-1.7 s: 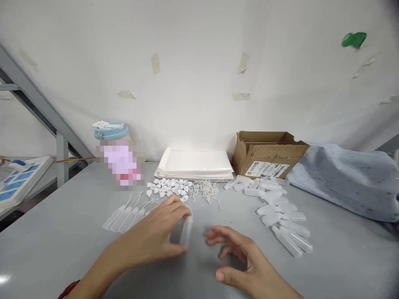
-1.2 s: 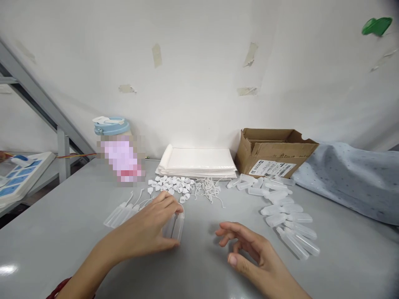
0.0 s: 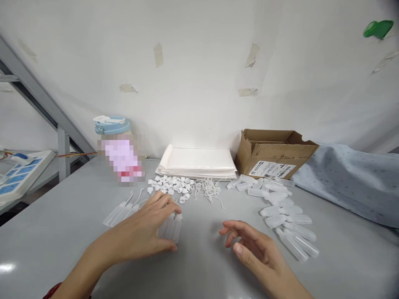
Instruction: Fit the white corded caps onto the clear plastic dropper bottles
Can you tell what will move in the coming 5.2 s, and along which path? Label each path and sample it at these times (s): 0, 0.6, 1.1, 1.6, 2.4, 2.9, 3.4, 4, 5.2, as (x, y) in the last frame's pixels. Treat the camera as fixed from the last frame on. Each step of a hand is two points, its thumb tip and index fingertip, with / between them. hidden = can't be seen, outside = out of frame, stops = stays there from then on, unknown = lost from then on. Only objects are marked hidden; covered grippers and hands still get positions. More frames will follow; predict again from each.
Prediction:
clear plastic dropper bottle: (233, 184) (233, 184) (233, 184) (233, 184) (233, 184) (231, 183) (231, 185) (219, 234) (217, 254)
white corded cap: hidden hidden hidden hidden (189, 189) (194, 203) (201, 207) (212, 234) (214, 238)
left hand: (174, 245)/(179, 220) (175, 198)/(184, 202) (177, 197)/(184, 202) (188, 185)/(191, 188) (187, 190)/(189, 196) (189, 206)/(194, 211) (196, 211)/(198, 220) (211, 236)/(212, 245) (215, 244)/(216, 248)
right hand: (233, 240)/(221, 227) (239, 241)/(224, 229) (246, 224)/(239, 213) (255, 209)/(248, 202) (250, 203)/(244, 197) (238, 186)/(231, 188) (239, 185)/(230, 187) (233, 240)/(217, 228) (218, 258)/(207, 230)

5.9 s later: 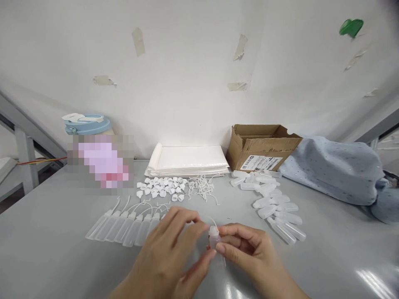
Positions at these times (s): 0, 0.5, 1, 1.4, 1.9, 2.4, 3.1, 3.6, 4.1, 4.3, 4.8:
clear plastic dropper bottle: (214, 242) (216, 250) (196, 241) (180, 235) (181, 233) (189, 236) (189, 235) (183, 238) (179, 236) stops
white corded cap: (214, 230) (215, 227) (199, 221) (183, 216) (182, 217) (188, 218) (190, 219) (185, 220) stops
left hand: (205, 244)/(209, 229) (218, 259)/(220, 237) (194, 253)/(203, 228) (176, 250)/(182, 228) (176, 252)/(182, 227) (193, 257)/(191, 228) (191, 247)/(197, 224) (180, 248)/(195, 225) (174, 245)/(193, 223) (174, 244)/(191, 223) (174, 244)/(190, 225)
right hand: (216, 245)/(211, 235) (220, 235)/(216, 235) (211, 263)/(201, 226) (219, 233)/(209, 223) (220, 231)/(210, 225) (220, 231)/(210, 227) (215, 247)/(202, 233) (216, 245)/(204, 232) stops

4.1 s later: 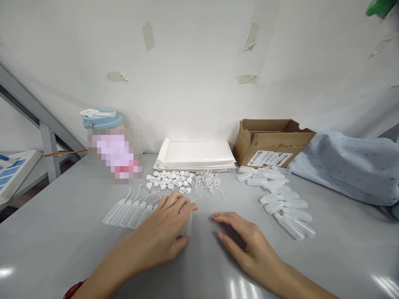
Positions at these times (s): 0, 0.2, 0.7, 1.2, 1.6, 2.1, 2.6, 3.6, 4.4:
white corded cap: hidden hidden hidden hidden hidden hidden hidden (216, 189) (207, 159)
left hand: (182, 233)/(199, 214) (182, 232)/(198, 214) (182, 232)/(197, 216) (183, 238)/(197, 216) (180, 233)/(196, 216) (179, 235)/(196, 219) (188, 235)/(198, 213) (214, 188)/(216, 193) (212, 159)/(207, 158)
right hand: (222, 233)/(211, 222) (222, 232)/(212, 221) (223, 233)/(213, 222) (247, 203)/(238, 195) (247, 205)/(238, 196) (245, 206)/(236, 197) (251, 205)/(241, 194) (283, 198)/(262, 193) (286, 205)/(261, 200)

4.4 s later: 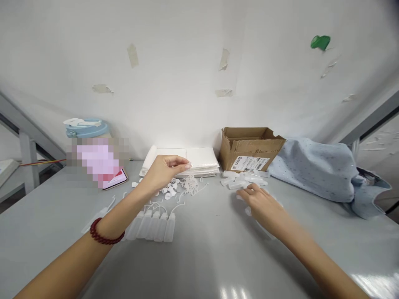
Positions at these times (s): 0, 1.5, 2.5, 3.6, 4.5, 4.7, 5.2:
clear plastic dropper bottle: hidden hidden (240, 196) (196, 216) (197, 213) stops
white corded cap: (189, 165) (192, 170) (191, 187) (194, 209) stops
left hand: (193, 165)/(189, 164) (189, 171)/(192, 172) (190, 188)/(191, 190) (190, 213)/(197, 213) (186, 215)/(196, 213) stops
right hand: (262, 206)/(242, 202) (193, 169)/(192, 171) (241, 196)/(235, 198) (193, 215)/(193, 207) stops

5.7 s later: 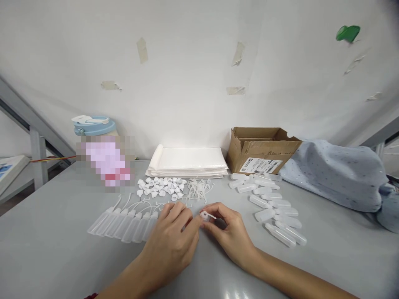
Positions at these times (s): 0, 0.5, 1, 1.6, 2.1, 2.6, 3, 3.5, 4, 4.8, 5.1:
clear plastic dropper bottle: (206, 218) (209, 222) (209, 222) (207, 232) (188, 229) (186, 232) (185, 234) stops
white corded cap: (204, 215) (204, 216) (205, 216) (207, 220) (190, 214) (188, 217) stops
left hand: (194, 222)/(201, 223) (203, 228)/(208, 220) (205, 229)/(209, 217) (199, 240)/(209, 224) (184, 240)/(192, 219) (183, 247)/(189, 225) (181, 249)/(188, 226) (182, 249)/(190, 226) (179, 250)/(190, 228) stops
right hand: (202, 221)/(202, 216) (204, 225)/(207, 219) (203, 225)/(214, 222) (198, 235)/(217, 226) (194, 234)/(192, 230) (192, 232)/(190, 230) (192, 238)/(191, 230) stops

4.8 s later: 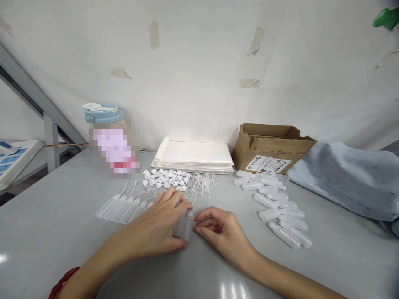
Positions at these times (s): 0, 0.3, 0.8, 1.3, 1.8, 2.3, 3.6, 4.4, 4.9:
clear plastic dropper bottle: (269, 215) (269, 215) (269, 215) (269, 215) (269, 214) (269, 214) (231, 242) (229, 247) (234, 253)
white corded cap: hidden hidden hidden hidden (206, 178) (201, 171) (223, 230) (219, 233) (227, 240)
left hand: (181, 241)/(190, 221) (181, 241)/(192, 220) (193, 216)/(189, 203) (187, 189)/(188, 195) (205, 179)/(205, 184) (204, 170)/(202, 173) (216, 234)/(226, 238) (221, 230)/(225, 238) (227, 243)/(232, 257)
right hand: (196, 228)/(195, 222) (196, 228)/(195, 223) (201, 221)/(199, 216) (260, 209)/(252, 206) (274, 216)/(261, 206) (279, 217)/(260, 211) (227, 249)/(237, 251) (222, 260)/(218, 227) (224, 262)/(220, 229)

